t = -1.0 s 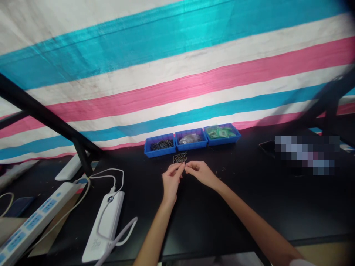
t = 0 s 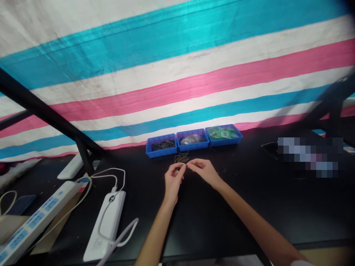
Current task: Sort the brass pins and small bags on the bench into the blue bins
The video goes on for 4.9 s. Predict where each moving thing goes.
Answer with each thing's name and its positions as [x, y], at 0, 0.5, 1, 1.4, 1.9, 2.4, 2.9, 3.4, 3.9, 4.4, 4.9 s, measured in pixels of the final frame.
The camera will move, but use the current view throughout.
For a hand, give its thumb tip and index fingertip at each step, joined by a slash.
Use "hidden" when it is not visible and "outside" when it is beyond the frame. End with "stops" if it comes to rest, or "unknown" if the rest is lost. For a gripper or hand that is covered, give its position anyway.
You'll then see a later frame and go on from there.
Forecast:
left hand: [186, 166]/[184, 165] [189, 168]/[189, 169] [189, 169]/[187, 167] [186, 166]/[182, 164] [185, 165]/[183, 165] [183, 164]/[181, 163] [170, 163]/[175, 163] [174, 164]/[178, 165] [175, 163]/[177, 165] [174, 165]/[176, 167] [182, 168]/[183, 166]
right hand: [188, 165]/[187, 166] [190, 163]/[189, 163] [189, 163]/[187, 163] [188, 165]/[186, 162] [186, 169]/[185, 167] [193, 159]/[190, 158] [176, 156]/[172, 151] [190, 164]/[186, 162] [193, 166]/[190, 162] stops

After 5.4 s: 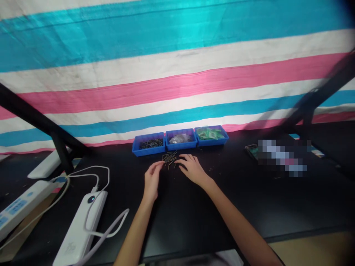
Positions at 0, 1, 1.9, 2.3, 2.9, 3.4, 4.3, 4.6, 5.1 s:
left hand: [161, 164]/[164, 162] [171, 167]/[168, 160] [172, 166]/[171, 164] [170, 165]/[169, 163] [163, 165]/[161, 159] [153, 163]/[158, 162] [168, 170]/[169, 172] [182, 183]/[185, 174] [194, 194]/[200, 184]
right hand: [181, 166]/[175, 163] [177, 163]/[176, 164] [171, 169]/[169, 170] [172, 167]/[170, 170] [174, 162]/[172, 160] [161, 156]/[159, 148] [181, 165]/[178, 161] [195, 151]/[184, 149] [209, 150]/[198, 146]

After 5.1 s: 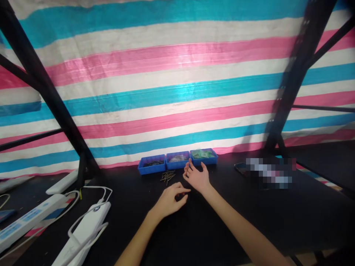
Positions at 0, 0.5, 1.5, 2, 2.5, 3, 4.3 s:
left hand: [187, 197]/[193, 189] [191, 196]/[193, 179] [168, 182]/[164, 183] [166, 183]/[167, 184] [177, 185]/[177, 185] [182, 186]/[182, 187] [181, 186]/[180, 185]
right hand: [199, 162]/[190, 159] [199, 161]/[191, 159] [202, 165]/[197, 165] [198, 171]/[195, 173] [188, 180]/[187, 180] [185, 186]/[184, 187] [185, 186]/[182, 188]

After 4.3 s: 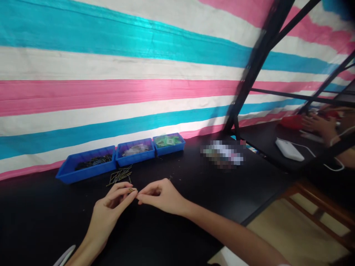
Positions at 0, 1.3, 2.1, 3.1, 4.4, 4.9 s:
brass pin: hidden hidden hidden [130, 190] [137, 194] [135, 188]
left hand: [136, 197]/[134, 194] [141, 221]/[131, 239] [128, 204]/[126, 218] [130, 193]/[135, 197] [140, 201]/[142, 199] [130, 194]/[134, 191]
right hand: [140, 198]/[137, 199] [106, 174]/[105, 164] [127, 186]/[130, 186] [133, 194]/[132, 197] [136, 192]/[135, 193] [138, 189]/[139, 190]

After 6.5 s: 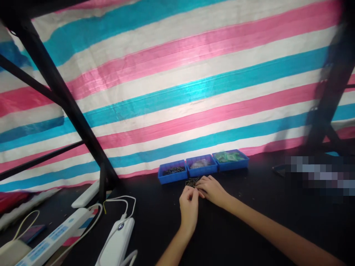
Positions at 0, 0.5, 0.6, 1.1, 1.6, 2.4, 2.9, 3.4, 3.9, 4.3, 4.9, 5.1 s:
brass pin: hidden [209, 194] [210, 195] [213, 192] [211, 194] [213, 195] [218, 203] [212, 192] [204, 187] hidden hidden hidden
left hand: [197, 190]/[204, 200] [201, 190]/[201, 188] [202, 188]/[197, 182] [217, 196]/[218, 194] [213, 194]/[214, 198] [212, 194]/[211, 196] [225, 206]/[224, 209] [210, 194]/[209, 193] [215, 200]/[219, 213] [221, 212]/[220, 224] [191, 188]/[191, 192] [188, 192]/[186, 192]
right hand: [200, 189]/[195, 192] [215, 197]/[209, 194] [216, 199]/[211, 191] [217, 196]/[212, 185] [213, 201]/[208, 196] [216, 197]/[214, 201] [217, 199]/[217, 202] [216, 193]/[216, 194] [206, 183]/[207, 185] [185, 174]/[184, 169] [202, 185]/[196, 184] [197, 188]/[191, 187]

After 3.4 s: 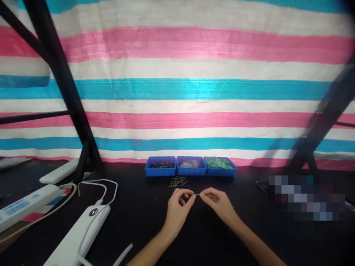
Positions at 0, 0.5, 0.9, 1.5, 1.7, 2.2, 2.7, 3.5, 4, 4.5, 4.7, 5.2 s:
brass pin: [197, 194] [190, 188] hidden hidden hidden hidden hidden hidden hidden hidden hidden hidden
brass pin: hidden hidden hidden hidden hidden hidden [180, 184] [192, 194] [195, 194] [199, 192] [198, 190] [182, 177]
left hand: [195, 196]/[194, 194] [200, 203]/[201, 217] [203, 216]/[199, 228] [177, 187]/[176, 191] [172, 190]/[170, 189] [172, 186]/[171, 186] [172, 174]/[171, 175] [195, 195]/[194, 198] [195, 197]/[193, 199] [179, 180]/[181, 186] [188, 189]/[190, 199] [200, 223]/[190, 231]
right hand: [201, 196]/[201, 197] [194, 185]/[194, 186] [175, 171]/[174, 166] [188, 186]/[182, 183] [183, 187]/[177, 185] [180, 186]/[174, 184] [183, 184]/[182, 183] [191, 202]/[188, 208] [196, 194]/[194, 195] [202, 185]/[200, 185] [203, 184]/[200, 183] [183, 173]/[181, 172]

